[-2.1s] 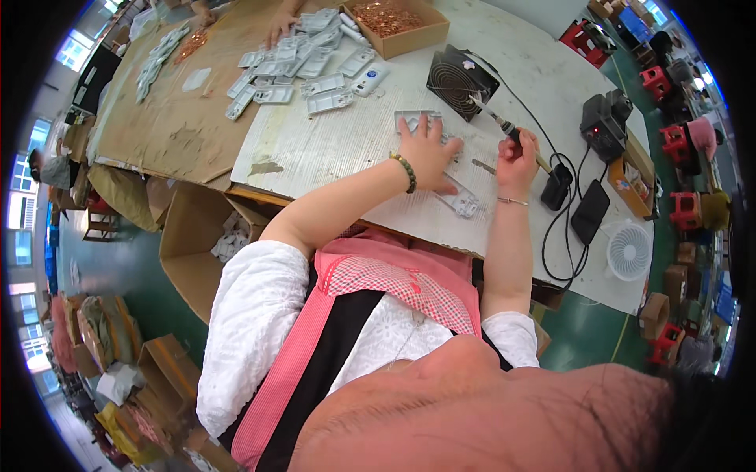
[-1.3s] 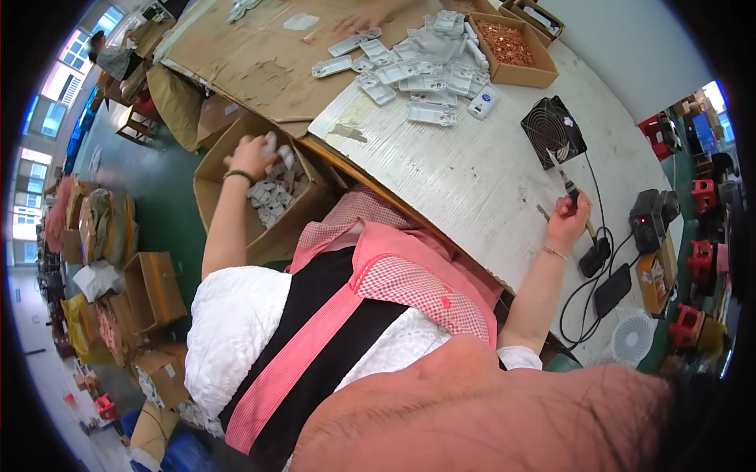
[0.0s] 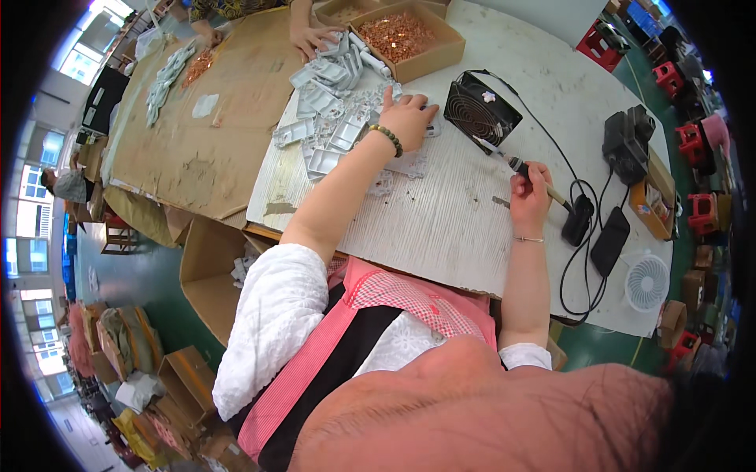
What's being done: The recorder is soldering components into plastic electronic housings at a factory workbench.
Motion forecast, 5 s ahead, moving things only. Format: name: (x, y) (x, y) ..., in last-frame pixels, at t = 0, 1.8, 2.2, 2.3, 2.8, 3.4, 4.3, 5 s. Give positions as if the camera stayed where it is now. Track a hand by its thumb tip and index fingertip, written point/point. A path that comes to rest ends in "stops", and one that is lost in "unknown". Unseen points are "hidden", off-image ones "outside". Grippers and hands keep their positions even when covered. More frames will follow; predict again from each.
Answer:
soldering iron: (522, 169) (506, 171) (505, 171) (505, 172) (502, 173) (515, 171) (506, 173) (505, 173)
white plastic housing: (425, 124) (451, 149) (451, 149) (451, 150) (453, 151) (465, 208) stops
white plastic housing: (402, 164) (402, 164) (402, 164) (402, 164) (402, 164) (412, 167) (454, 151) hidden
left hand: (417, 127)/(436, 108) (438, 160)/(436, 152) (438, 159)/(437, 151) (438, 159)/(436, 152) (438, 159)/(437, 151) (403, 162)/(408, 157) (439, 139)/(440, 138) unknown
right hand: (532, 168)/(529, 169) (510, 167)/(509, 171) (510, 167)/(508, 171) (509, 167)/(508, 172) (508, 169)/(505, 173) (522, 168)/(518, 169) (512, 168)/(511, 172) (511, 169)/(510, 172)

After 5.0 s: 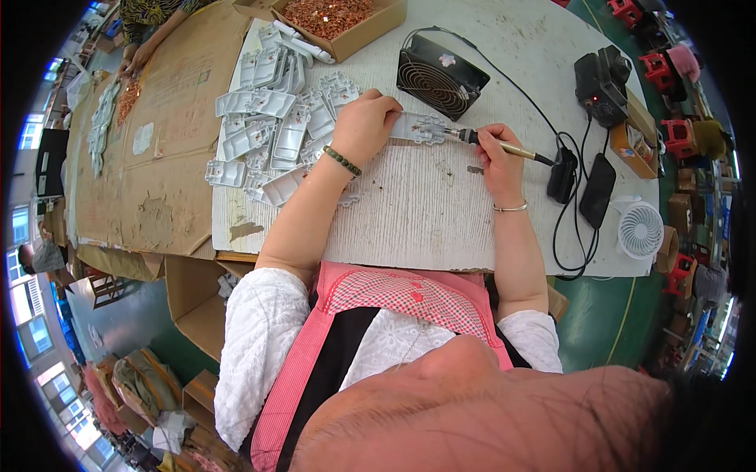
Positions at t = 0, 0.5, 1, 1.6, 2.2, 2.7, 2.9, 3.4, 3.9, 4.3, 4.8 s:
soldering iron: (476, 138) (475, 137) (473, 139) (498, 132) (480, 134) (475, 136) (476, 135) (475, 137) (473, 138) (491, 133) (487, 133)
white plastic housing: hidden hidden (419, 129) (411, 209) stops
white plastic housing: hidden hidden hidden hidden (409, 124) (413, 125) (414, 125) (415, 126) (412, 126) (426, 152) (426, 152)
right hand: (482, 133)/(481, 135) (482, 132)/(479, 136) (479, 135)/(478, 138) (508, 131)/(504, 132) (489, 130)/(485, 133) (479, 132)/(478, 134) (480, 132)/(478, 134) (481, 132)/(479, 134) (479, 134)/(478, 137) (501, 129)/(496, 130) (498, 130)/(495, 132)

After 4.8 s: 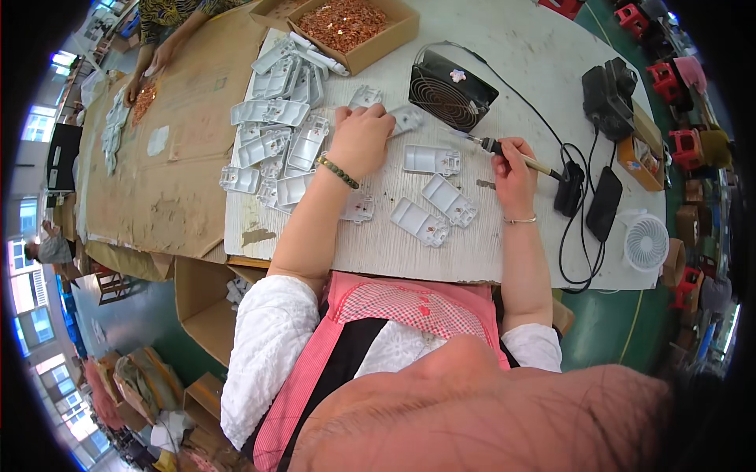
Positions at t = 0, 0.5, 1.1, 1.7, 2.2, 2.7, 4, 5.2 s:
white plastic housing: (364, 100) (364, 100) (364, 100) (364, 100) (379, 103) (433, 143) (431, 144) (442, 169)
white plastic housing: (402, 120) (424, 139) (427, 140) (427, 141) (458, 156) stops
left hand: (380, 140)/(383, 135) (403, 146)/(411, 145) (401, 147)/(408, 147) (403, 146)/(411, 147) (372, 125)/(367, 116) (402, 152)/(401, 149) (405, 153)/(402, 148) (361, 125)/(366, 115)
right hand: (507, 144)/(503, 147) (491, 147)/(489, 150) (492, 146)/(490, 150) (490, 149)/(488, 152) (505, 144)/(502, 147) (498, 147)/(494, 150) (496, 149)/(493, 151) (512, 146)/(508, 149)

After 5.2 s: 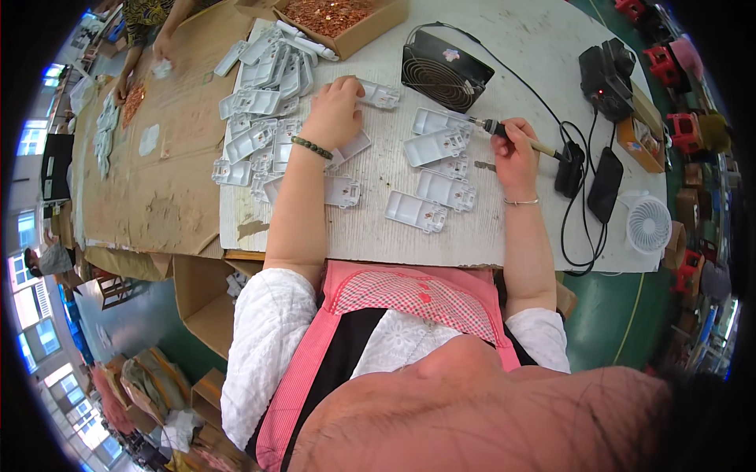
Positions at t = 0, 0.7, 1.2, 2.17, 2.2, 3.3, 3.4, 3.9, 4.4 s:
soldering iron: (500, 129) (487, 129) (483, 130) (496, 128) (499, 128) (485, 132) (483, 132) (481, 131) (477, 135)
white plastic housing: (376, 94) (432, 119) (431, 119) (442, 132) (444, 139) (468, 203) stops
left hand: (353, 109)/(357, 99) (405, 132)/(403, 126) (406, 132)/(403, 127) (410, 143)/(408, 138) (411, 148)/(410, 142) (397, 113)/(388, 109) stops
right hand: (510, 126)/(506, 129) (497, 126)/(494, 128) (490, 126)/(488, 128) (503, 126)/(500, 129) (509, 125)/(505, 128) (495, 127)/(493, 130) (492, 127)/(489, 131) (487, 127)/(486, 129) (483, 131)/(483, 133)

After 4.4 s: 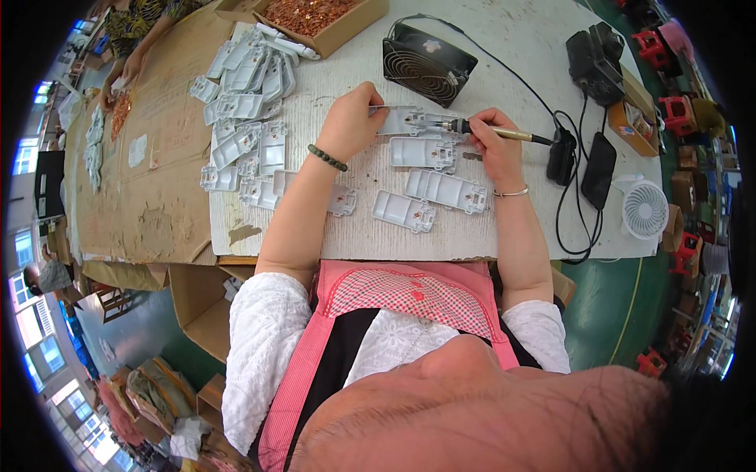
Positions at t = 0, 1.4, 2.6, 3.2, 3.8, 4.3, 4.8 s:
soldering iron: (468, 126) (477, 112) (472, 127) (473, 130) (469, 131) (478, 118) (478, 116)
white plastic housing: (398, 120) (436, 125) stops
white plastic housing: hidden (334, 145) (414, 133) (413, 133) (416, 133) (445, 138) (445, 138)
white plastic housing: (339, 199) (339, 199) (339, 199) (339, 199) (339, 199) (339, 199) (328, 176)
thin solder wire: (382, 107) hidden (392, 117) (394, 118) (394, 117) hidden hidden
left hand: (386, 109)/(375, 104) (293, 132)/(291, 130) (386, 122)/(385, 118) (386, 122)/(384, 118) (386, 122)/(386, 117) (372, 145)/(383, 118) (307, 166)/(312, 153)

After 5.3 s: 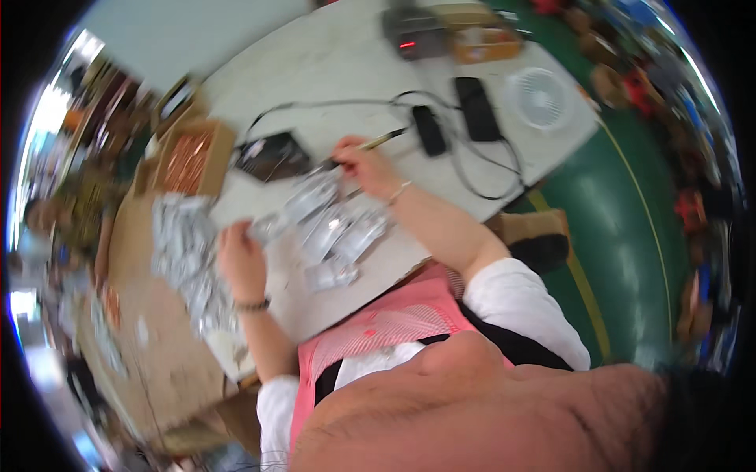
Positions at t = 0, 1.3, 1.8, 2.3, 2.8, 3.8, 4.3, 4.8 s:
soldering iron: (335, 160) (338, 175) (336, 177) (347, 152) (345, 147) (345, 144) (344, 145) hidden
white plastic housing: (266, 229) hidden (289, 214) (265, 264) (265, 264) (265, 264) (265, 264) hidden
right hand: (338, 155)/(336, 157) (339, 166)/(342, 168) (336, 169)/(339, 170) (351, 143)/(350, 146) (349, 137)/(349, 138) stops

